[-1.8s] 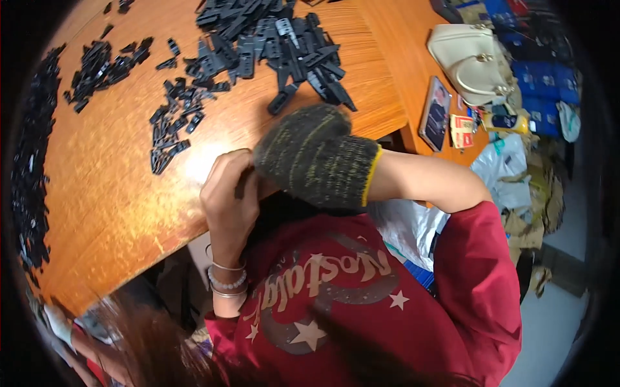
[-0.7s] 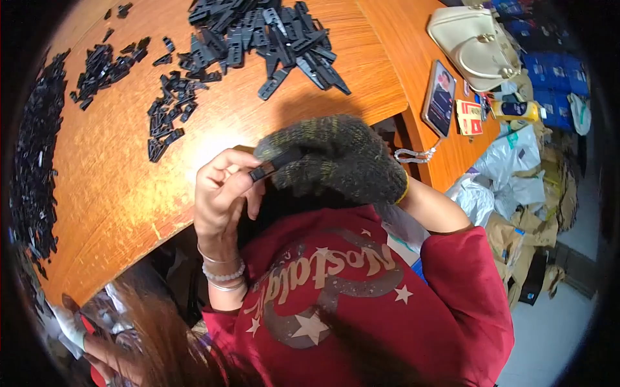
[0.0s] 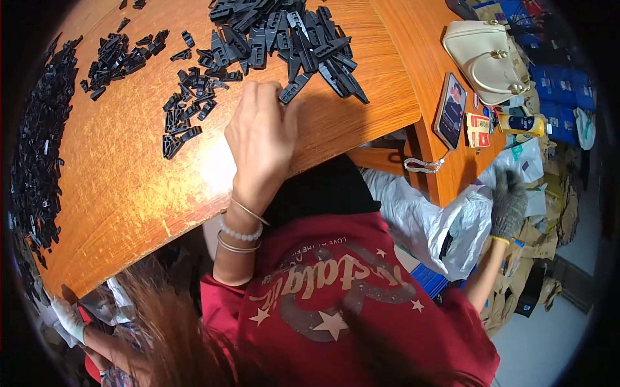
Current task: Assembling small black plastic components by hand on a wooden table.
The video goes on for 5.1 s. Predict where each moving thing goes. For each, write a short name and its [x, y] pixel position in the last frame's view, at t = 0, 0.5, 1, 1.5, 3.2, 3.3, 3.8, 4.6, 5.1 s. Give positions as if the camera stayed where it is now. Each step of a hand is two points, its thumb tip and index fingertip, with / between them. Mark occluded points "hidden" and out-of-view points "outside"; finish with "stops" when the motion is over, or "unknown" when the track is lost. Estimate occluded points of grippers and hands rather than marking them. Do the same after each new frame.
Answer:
black tapered plastic housing: [294, 88] [323, 131] [329, 113] [294, 128] hidden hidden hidden hidden hidden
small black plastic clip: [232, 76] [232, 76] [219, 93] [268, 132] hidden hidden hidden hidden hidden
black tapered plastic housing: [294, 65] [294, 65] [294, 65] [294, 65] [294, 65] [294, 65] [275, 81] [310, 128] [288, 121]
small black plastic clip: hidden hidden hidden [219, 95] [219, 95] [219, 95] [219, 95] [263, 130] [270, 126]
left hand: [293, 104]/[278, 96] [321, 152]/[305, 139] [233, 110]/[227, 111] [261, 140]/[262, 129] [339, 144]/[325, 128] [315, 111]/[302, 113] [261, 108]/[256, 112] [262, 137]/[255, 127] [267, 127]/[264, 123]
right hand: [492, 178]/[497, 179] [381, 158]/[371, 136] [321, 138]/[314, 114] [307, 140]/[300, 118] [434, 148]/[435, 130] [500, 170]/[507, 168] [426, 137]/[425, 124] [317, 136]/[311, 115] [302, 130]/[294, 113]

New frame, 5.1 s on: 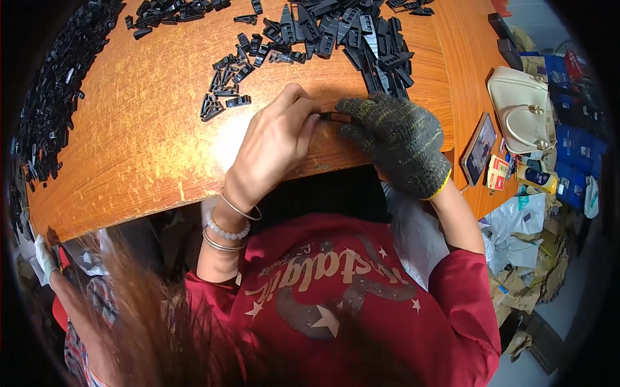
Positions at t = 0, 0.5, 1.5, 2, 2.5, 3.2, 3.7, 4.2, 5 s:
black tapered plastic housing: [342, 117] [347, 127] [358, 152] hidden hidden hidden hidden hidden hidden
small black plastic clip: [323, 116] [305, 118] [316, 153] hidden hidden hidden hidden hidden hidden
black tapered plastic housing: hidden hidden hidden hidden hidden [316, 77] [361, 122] [350, 133] [347, 136]
small black plastic clip: hidden hidden hidden hidden hidden [314, 114] [321, 124] [328, 134] [319, 137]
left hand: [315, 116]/[313, 112] [302, 129]/[301, 114] [297, 147]/[308, 127] [354, 157]/[348, 144] [270, 34]/outside [294, 76]/[305, 58] [333, 119]/[323, 108] [323, 138]/[325, 126] [314, 146]/[318, 132]
right hand: [351, 129]/[347, 111] [335, 123]/[341, 110] [339, 166]/[327, 143] [504, 201]/[499, 194] [484, 195]/[484, 192] [352, 139]/[346, 123] [366, 142]/[366, 115] [360, 150]/[357, 125] [334, 154]/[338, 140]

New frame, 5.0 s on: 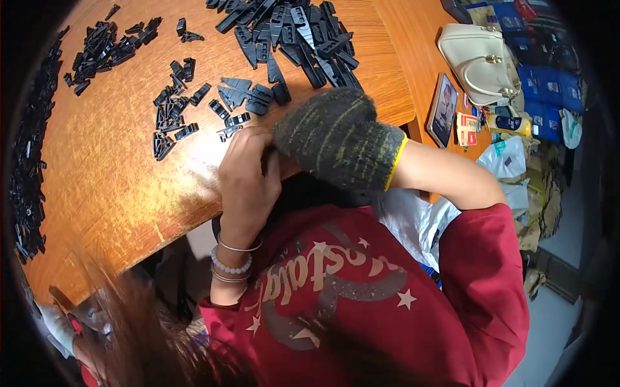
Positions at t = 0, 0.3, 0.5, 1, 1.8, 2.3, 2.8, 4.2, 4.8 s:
black tapered plastic housing: [301, 133] [300, 134] [300, 135] [323, 155] hidden hidden hidden hidden hidden
small black plastic clip: [274, 142] [271, 144] [268, 145] [298, 165] hidden hidden hidden hidden hidden
black tapered plastic housing: [277, 80] [277, 80] [277, 80] [277, 80] [277, 80] [279, 70] [310, 104] hidden hidden
small black plastic clip: [229, 133] [229, 133] [229, 133] [229, 133] [229, 133] [229, 133] [229, 133] [246, 153] hidden
left hand: [272, 152]/[271, 137] [274, 147]/[271, 135] [265, 152]/[263, 140] [287, 168]/[294, 153] [233, 117]/[235, 113] [281, 85]/[269, 90] [315, 121]/[298, 128] [249, 158]/[248, 144] [247, 153]/[245, 143]
right hand: [293, 155]/[294, 139] [296, 141]/[289, 128] [305, 150]/[293, 123] [327, 162]/[311, 143] [474, 194]/[481, 194] [374, 152]/[367, 131] [318, 136]/[310, 97] [285, 161]/[274, 145] [266, 166]/[269, 144]

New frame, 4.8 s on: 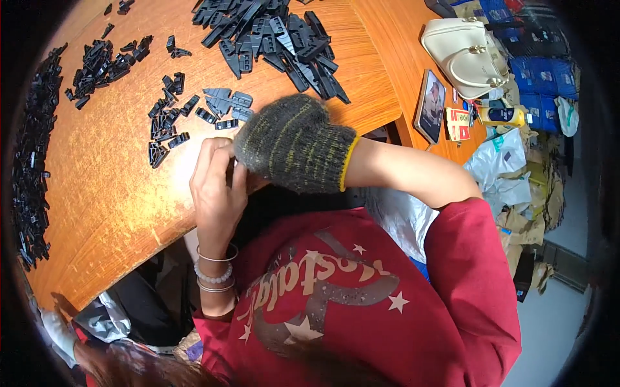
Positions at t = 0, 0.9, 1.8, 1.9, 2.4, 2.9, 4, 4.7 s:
black tapered plastic housing: [235, 111] [235, 111] [243, 114] [241, 111] [251, 109] [269, 120] hidden [296, 148]
small black plastic clip: [227, 124] [227, 124] [227, 124] [227, 124] [236, 136] [241, 140] hidden [264, 163]
left hand: [239, 159]/[235, 150] [268, 146]/[260, 142] [226, 125]/[222, 118] [226, 123]/[222, 119] [236, 140]/[227, 136] [234, 142]/[236, 130] [245, 160]/[244, 141] [254, 165]/[255, 144]
right hand: [255, 171]/[258, 149] [409, 137]/[409, 119] [299, 122]/[287, 98] [271, 117]/[257, 90] [270, 115]/[259, 94] [285, 129]/[271, 110] [258, 164]/[263, 149] [299, 155]/[282, 137]

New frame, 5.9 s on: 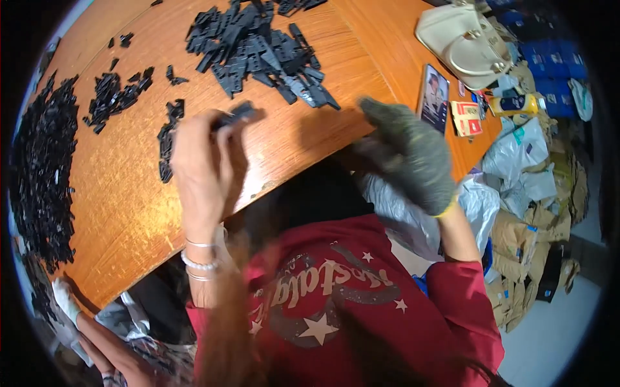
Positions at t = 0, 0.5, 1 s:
black tapered plastic housing: [235, 115] [287, 145] [281, 142]
small black plastic clip: hidden [226, 134] [249, 149]
left hand: [228, 131]/[225, 118] [237, 135]/[227, 133] [246, 155]/[243, 145]
right hand: [373, 148]/[368, 116] [293, 159]/[289, 138] [288, 156]/[278, 136]

